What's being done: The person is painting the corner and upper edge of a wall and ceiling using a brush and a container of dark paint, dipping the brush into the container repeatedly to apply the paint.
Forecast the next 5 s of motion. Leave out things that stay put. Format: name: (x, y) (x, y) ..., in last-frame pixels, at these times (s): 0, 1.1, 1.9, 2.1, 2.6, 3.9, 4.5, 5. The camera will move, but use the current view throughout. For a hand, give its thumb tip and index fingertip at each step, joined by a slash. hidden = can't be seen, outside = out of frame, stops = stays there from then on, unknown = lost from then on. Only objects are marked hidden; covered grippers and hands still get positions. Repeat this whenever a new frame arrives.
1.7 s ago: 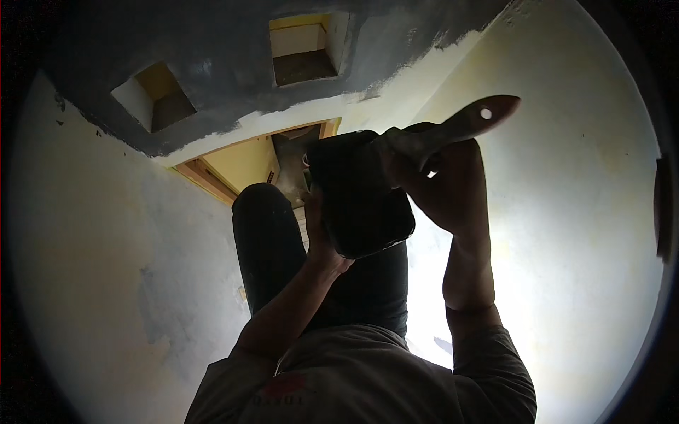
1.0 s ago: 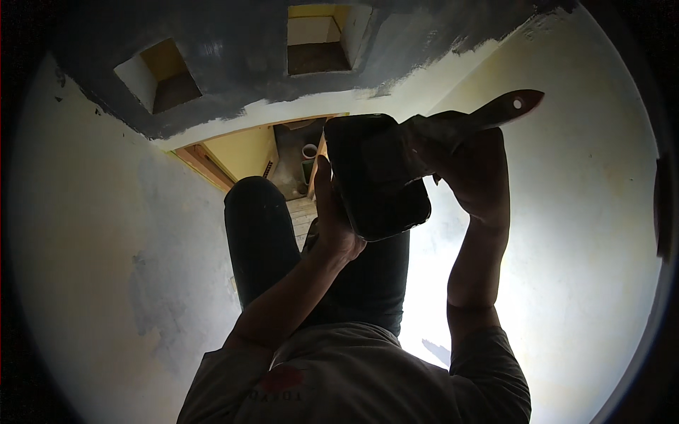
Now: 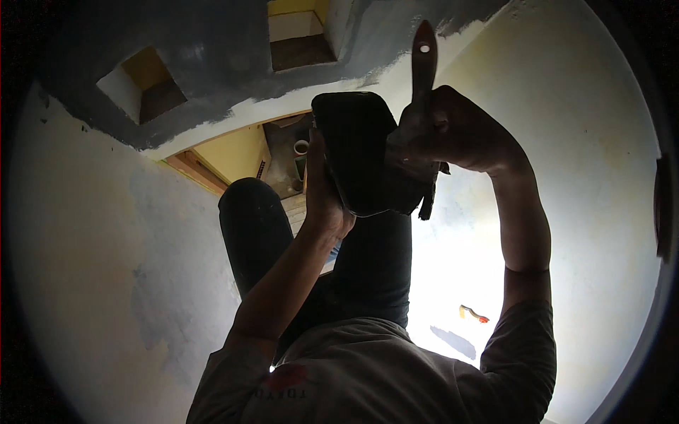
black rectangular paint container: (368, 155) (419, 114) (384, 149) (385, 157) (376, 156) (379, 156) (366, 157) (370, 155)
paintbrush with red-tipped handle: (419, 111) (519, 122) outside outside outside outside (617, 87) outside
left hand: (313, 140)/(352, 122) (360, 98)/(410, 85) (344, 142)/(372, 126) (339, 149)/(368, 133) (334, 148)/(366, 134) (328, 150)/(360, 135) (342, 160)/(347, 139) (336, 158)/(342, 135)
right hand: (400, 150)/(410, 151) (516, 138)/(507, 143) (552, 6)/outside outside outside outside (616, 93)/(618, 74) outside

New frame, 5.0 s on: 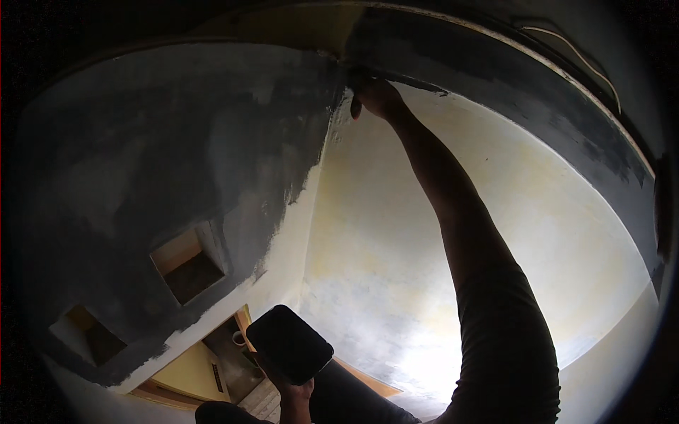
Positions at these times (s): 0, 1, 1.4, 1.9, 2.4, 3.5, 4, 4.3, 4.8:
paintbrush with red-tipped handle: (358, 89) (404, 81) (362, 90) (437, 107) (388, 85) (415, 120) (422, 115) (416, 109) (411, 98)
left hand: (266, 362)/(260, 339) (258, 358)/(273, 335) stops
right hand: (353, 94)/(348, 81) (402, 88)/(400, 67) (364, 101)/(362, 81) (428, 104)/(429, 88) (381, 86)/(383, 73) (423, 121)/(414, 105) (430, 119)/(422, 102) (424, 109)/(417, 96) (410, 105)/(408, 92)

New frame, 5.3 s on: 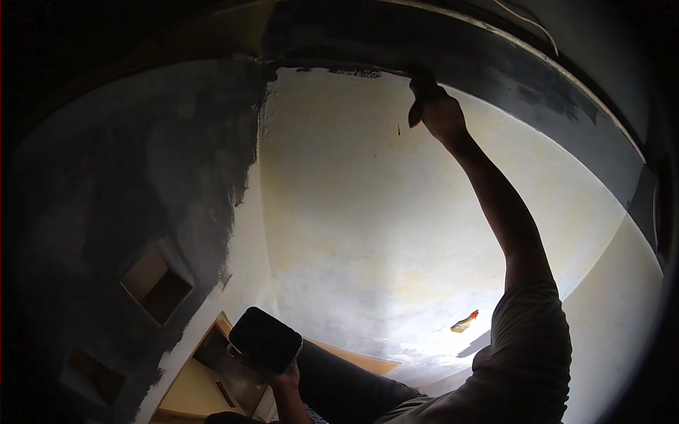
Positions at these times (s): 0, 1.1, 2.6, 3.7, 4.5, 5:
paintbrush with red-tipped handle: (420, 93) (420, 98) (448, 114) (372, 92) (312, 85) (270, 131)
right hand: (416, 98)/(411, 82) (415, 106)/(412, 79) (443, 116)/(437, 97) (374, 100)/(366, 77) (311, 86)/(299, 74) (264, 132)/(261, 121)

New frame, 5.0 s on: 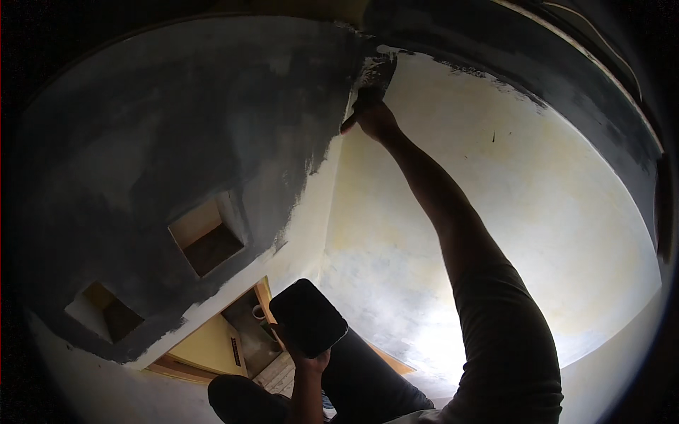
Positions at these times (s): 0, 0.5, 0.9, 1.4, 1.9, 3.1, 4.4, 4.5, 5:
paintbrush with red-tipped handle: (363, 106) (378, 48) (356, 85) (369, 90) (365, 51) (377, 62) (367, 47) (371, 46) (384, 43)
right hand: (356, 106)/(355, 94) (375, 53)/(364, 52) (362, 92)/(349, 86) (368, 88)/(358, 82) (357, 61)/(354, 49) (370, 70)/(365, 62) (360, 52)/(365, 50) (361, 50)/(371, 46) (371, 45)/(382, 46)

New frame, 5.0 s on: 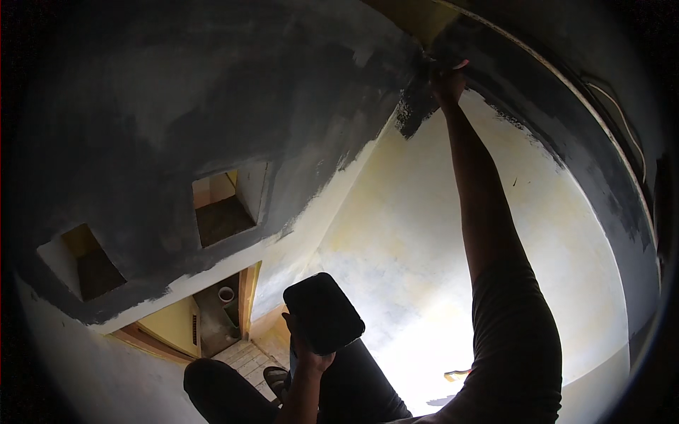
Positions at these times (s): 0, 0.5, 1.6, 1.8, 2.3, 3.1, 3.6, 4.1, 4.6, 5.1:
paintbrush with red-tipped handle: (441, 70) (432, 79) (408, 102) (397, 133) (419, 96) (416, 110) (421, 104) (412, 121) (395, 127) (439, 80)
right hand: (430, 68)/(437, 72) (420, 77)/(433, 78) (398, 107)/(401, 107) (389, 139)/(386, 132) (414, 104)/(413, 95) (403, 104)/(411, 110) (416, 95)/(423, 100) (405, 107)/(411, 106) (398, 122)/(401, 117) (432, 92)/(429, 81)

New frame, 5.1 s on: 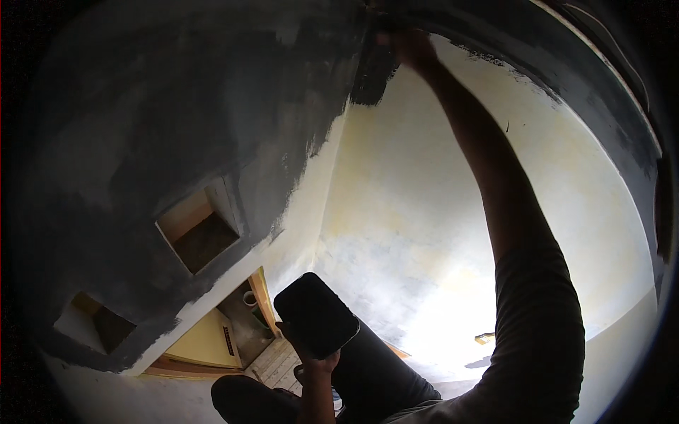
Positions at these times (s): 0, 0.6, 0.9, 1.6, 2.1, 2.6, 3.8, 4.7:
black rectangular paint container: (316, 315) (323, 312) (320, 314) (323, 312) stops
paintbrush with red-tipped handle: (393, 34) (406, 31) (385, 36) (393, 30) (387, 71) (378, 59) (377, 80) (370, 74)
left hand: (279, 330)/(306, 303) (284, 323)/(308, 301) (284, 324)/(305, 304) (286, 323)/(310, 301) (290, 322)/(314, 298) (287, 323)/(311, 299) (290, 321)/(314, 299) (292, 320)/(316, 297)
right hand: (388, 49)/(382, 38) (388, 39)/(399, 40) (380, 42)/(390, 44) (386, 39)/(391, 34) (372, 73)/(373, 61) (363, 67)/(368, 62) (364, 79)/(375, 81) (361, 79)/(371, 78)

